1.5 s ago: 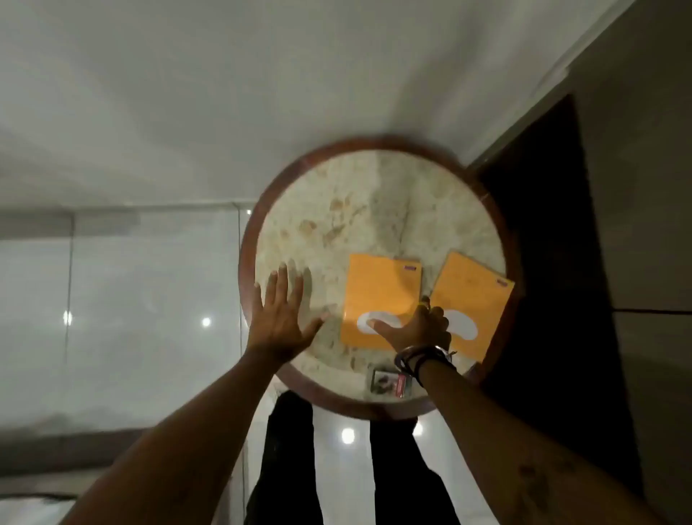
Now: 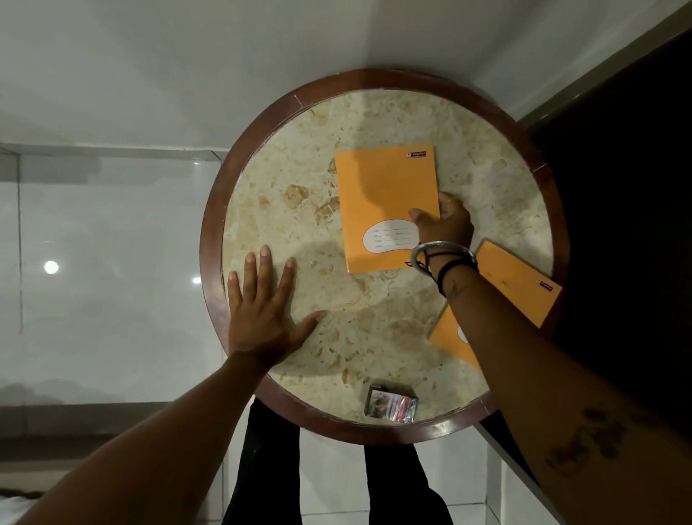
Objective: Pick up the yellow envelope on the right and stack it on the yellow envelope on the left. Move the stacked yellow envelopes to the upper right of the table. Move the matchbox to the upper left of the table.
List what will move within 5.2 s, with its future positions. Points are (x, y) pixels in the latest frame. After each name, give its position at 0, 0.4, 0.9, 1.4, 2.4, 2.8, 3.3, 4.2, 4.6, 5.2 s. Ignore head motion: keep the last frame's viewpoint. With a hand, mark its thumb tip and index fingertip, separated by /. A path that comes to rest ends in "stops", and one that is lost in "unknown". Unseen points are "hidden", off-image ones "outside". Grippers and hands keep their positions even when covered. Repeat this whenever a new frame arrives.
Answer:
yellow envelope with white label: (497, 305) (497, 305) (495, 307) (510, 275) (389, 211) (381, 199) (414, 211) (478, 196) stops
small printed matchbox: (390, 406) (390, 406) (390, 406) (390, 406) (390, 406) (390, 406) (390, 406) (390, 406) (391, 405) (378, 239)
left hand: (319, 311)/(284, 258) (320, 311)/(284, 259) (319, 311)/(284, 257) (320, 311)/(284, 259) (340, 201)/(318, 207) (359, 161)/(346, 185) (385, 219)/(371, 211) (440, 196)/(407, 194) (333, 291)/(291, 233) (330, 293)/(289, 235)
right hand: (412, 210)/(435, 201) (413, 220)/(434, 222) (492, 317)/(532, 343) (530, 278)/(543, 295) (403, 214)/(437, 215) (391, 205)/(421, 195) (431, 231)/(446, 216) (495, 224)/(517, 212) (374, 433)/(389, 366) (356, 230)/(376, 239)

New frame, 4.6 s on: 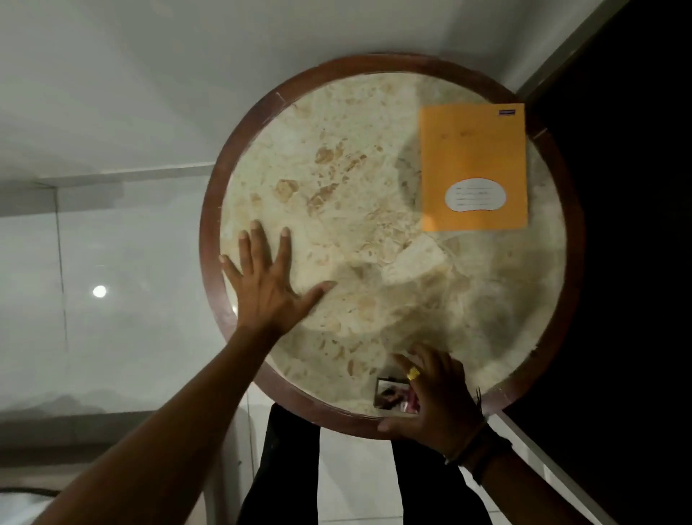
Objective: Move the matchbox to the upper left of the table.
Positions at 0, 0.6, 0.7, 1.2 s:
small printed matchbox: (399, 396) (370, 224) (358, 153) (362, 128)
right hand: (381, 424)/(395, 356) (344, 216)/(368, 224) (334, 153)/(361, 162) (335, 130)/(382, 125)

